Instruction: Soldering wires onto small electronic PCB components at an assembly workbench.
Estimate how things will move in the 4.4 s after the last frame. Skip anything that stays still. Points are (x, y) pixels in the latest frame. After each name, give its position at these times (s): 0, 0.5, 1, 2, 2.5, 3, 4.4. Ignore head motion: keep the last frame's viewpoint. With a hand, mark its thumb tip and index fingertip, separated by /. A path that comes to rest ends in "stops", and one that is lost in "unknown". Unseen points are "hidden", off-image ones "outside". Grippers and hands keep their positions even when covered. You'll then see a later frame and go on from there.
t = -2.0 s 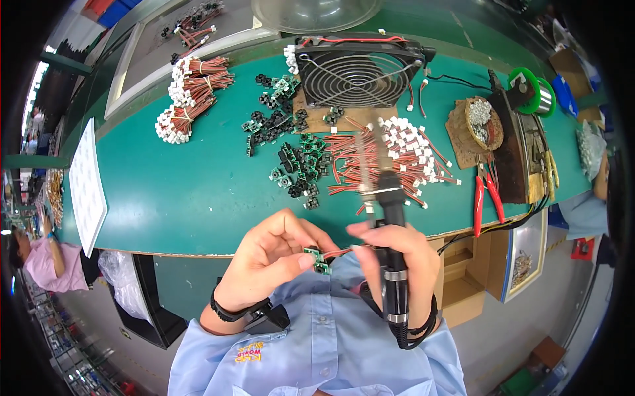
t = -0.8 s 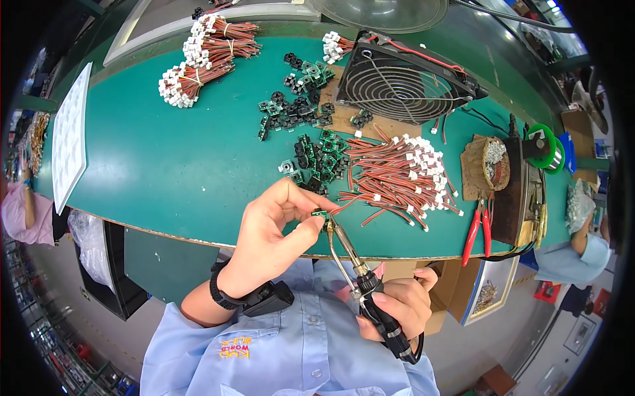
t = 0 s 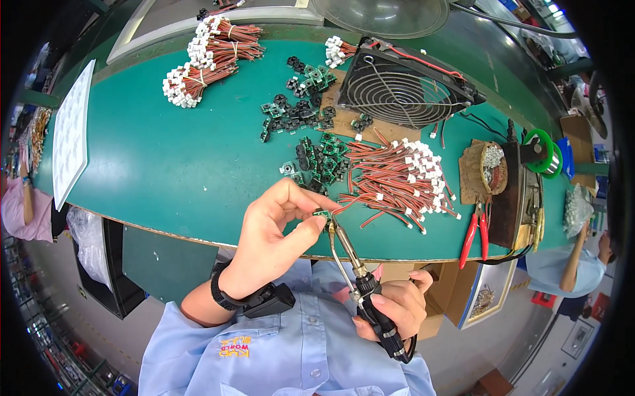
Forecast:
black soldering iron with solder feed tube: (368, 286) (371, 291) (450, 234) (430, 248) (433, 259) (425, 244) (442, 235)
small green circuit board with red-black lead and white plug: (322, 214) (325, 216) (297, 221) (351, 258) (343, 258) (366, 257) (349, 241)
left hand: (321, 221)/(312, 213) (322, 222)/(314, 212) (286, 220)/(280, 214) (358, 268)/(361, 248) (362, 269)/(357, 265) (359, 268)/(367, 263) (350, 249)/(353, 223)
right hand: (350, 315)/(369, 299) (357, 319)/(376, 303) (409, 240)/(432, 238) (387, 268)/(410, 272) (381, 282)/(404, 275) (374, 281)/(402, 266) (389, 266)/(428, 258)

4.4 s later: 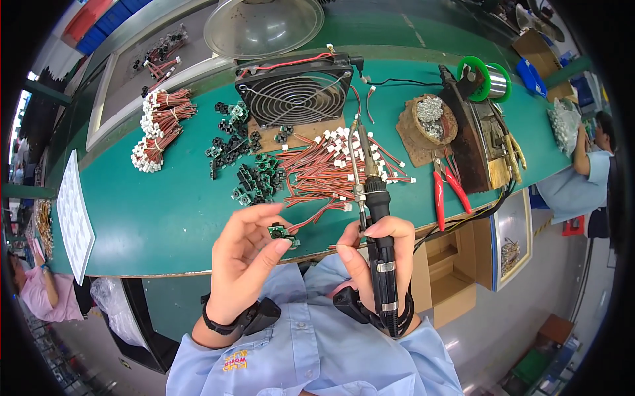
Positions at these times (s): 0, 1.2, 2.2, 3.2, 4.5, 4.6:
black soldering iron with solder feed tube: (378, 203) (351, 215) (344, 221) stops
small green circuit board with red-black lead and white plug: (284, 236) (298, 251) (295, 257) stops
short thin loose wire: (334, 247) (310, 270) (311, 276) (310, 274) stops
left hand: (287, 242)/(284, 220) (284, 245)/(308, 224) (280, 255)/(301, 236) (280, 256)/(294, 236) stops
right hand: (338, 248)/(369, 230) (305, 271)/(334, 258) (306, 276)/(333, 264) (308, 273)/(329, 261) stops

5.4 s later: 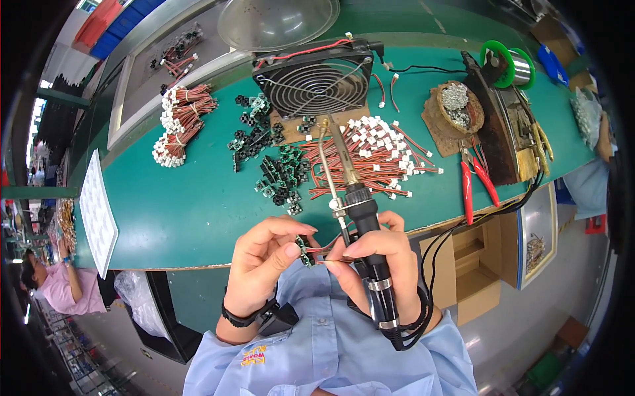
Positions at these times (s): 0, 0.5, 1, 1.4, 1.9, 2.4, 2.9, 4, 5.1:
black soldering iron with solder feed tube: (362, 208) (382, 198) (396, 213) (488, 142) (465, 117) (467, 134) stops
small green circuit board with red-black lead and white plug: (306, 251) (224, 211) stops
short thin loose wire: (323, 262) (336, 250) (355, 240) (306, 243) (296, 231) hidden hidden hidden (311, 259)
red-handled wire cutters: (474, 180) (474, 180) (474, 180) (474, 180) (474, 180) (474, 180) (469, 181) (483, 239) (357, 270)
left hand: (295, 246)/(302, 229) (219, 217)/(210, 196) (342, 236)/(350, 227) (289, 227)/(300, 227) (293, 232)/(295, 229) (307, 230)/(305, 230) (335, 235)/(334, 232) (387, 269)/(386, 268) (300, 264)/(300, 267)
right hand: (327, 264)/(350, 251) (339, 257)/(370, 237) (354, 253)/(380, 235) (492, 164)/(492, 141) (484, 132)/(461, 125) (467, 203)/(448, 197) (486, 201)/(492, 189) (488, 259)/(510, 252) (339, 293)/(331, 253)

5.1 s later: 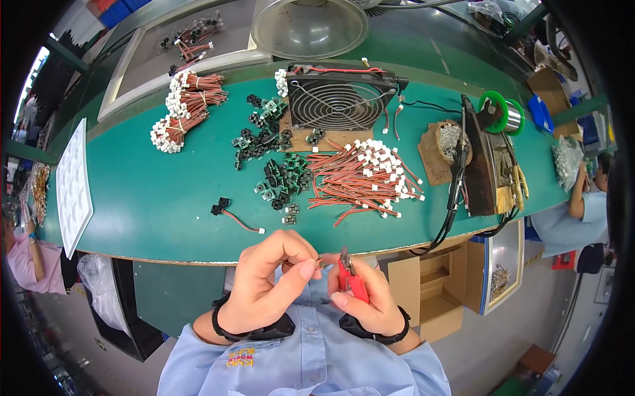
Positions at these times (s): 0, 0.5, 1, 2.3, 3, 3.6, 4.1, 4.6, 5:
short thin loose wire: (319, 261) (303, 270) (306, 275) (319, 273) (324, 272) stops
left hand: (310, 266)/(307, 269) (319, 270)/(313, 266) (317, 274)/(314, 274) (322, 272)/(315, 271) (322, 270)/(316, 272) stops
right hand: (332, 299)/(328, 260) (327, 311)/(317, 280) unknown

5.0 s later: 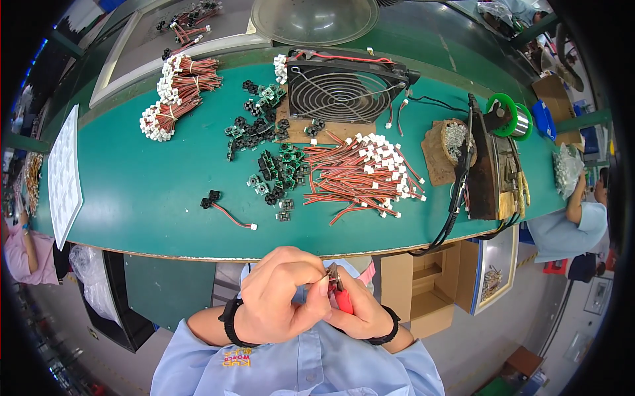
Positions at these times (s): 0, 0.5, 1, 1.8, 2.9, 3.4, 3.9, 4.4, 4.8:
short thin loose wire: (323, 276) (324, 272) (326, 272) (327, 271) (330, 272) (332, 279) (346, 296) (328, 288) (293, 272)
red-handled wire cutters: (338, 290) (337, 288) (338, 289) (339, 288) (464, 215) (462, 225) stops
left hand: (318, 275)/(315, 276) (318, 274)/(313, 273) (322, 275)/(315, 273) (320, 276)/(314, 275) (323, 273)/(320, 271) (326, 283)/(327, 283) (327, 298)/(335, 294) (314, 291)/(318, 284) (280, 274)/(286, 265)
right hand: (315, 317)/(312, 283) (315, 309)/(316, 278) (319, 316)/(317, 283) (322, 311)/(322, 279) (456, 224)/(469, 212) (483, 261)/(489, 251) (354, 299)/(358, 294) (380, 276)/(375, 261) (467, 206)/(447, 184)

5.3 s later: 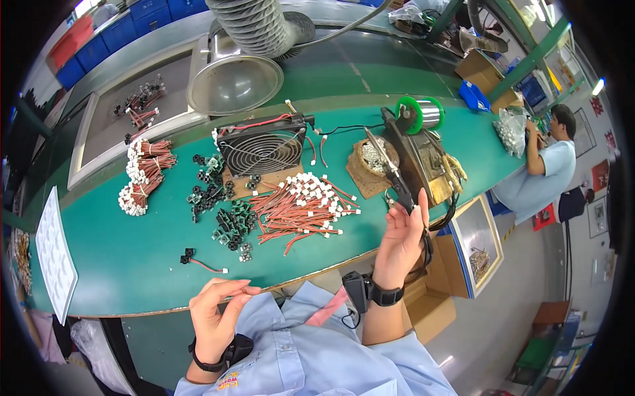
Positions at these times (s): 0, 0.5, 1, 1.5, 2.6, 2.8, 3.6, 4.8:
black soldering iron with solder feed tube: (396, 180) (418, 247) (341, 260) (328, 269) hidden hidden (336, 256) (296, 239)
small green circuit board with red-black lead and white plug: (188, 256) (188, 256) (188, 256) (188, 256) (219, 276) (227, 280) (268, 275) (262, 286)
short thin loose wire: (260, 291) hidden hidden hidden hidden hidden hidden (292, 287)
left hand: (243, 294)/(244, 286) (288, 286)/(281, 282) (315, 285)/(311, 280) (275, 293)/(273, 283) (222, 275)/(214, 263) (239, 284)/(233, 271) (278, 284)/(270, 269) (258, 283)/(265, 267)
right hand: (420, 217)/(419, 197) (395, 252)/(414, 229) (332, 282)/(347, 272) (301, 275)/(323, 264) (350, 265)/(362, 257) (351, 269)/(363, 261) (309, 267)/(332, 266) (286, 290)/(297, 281)

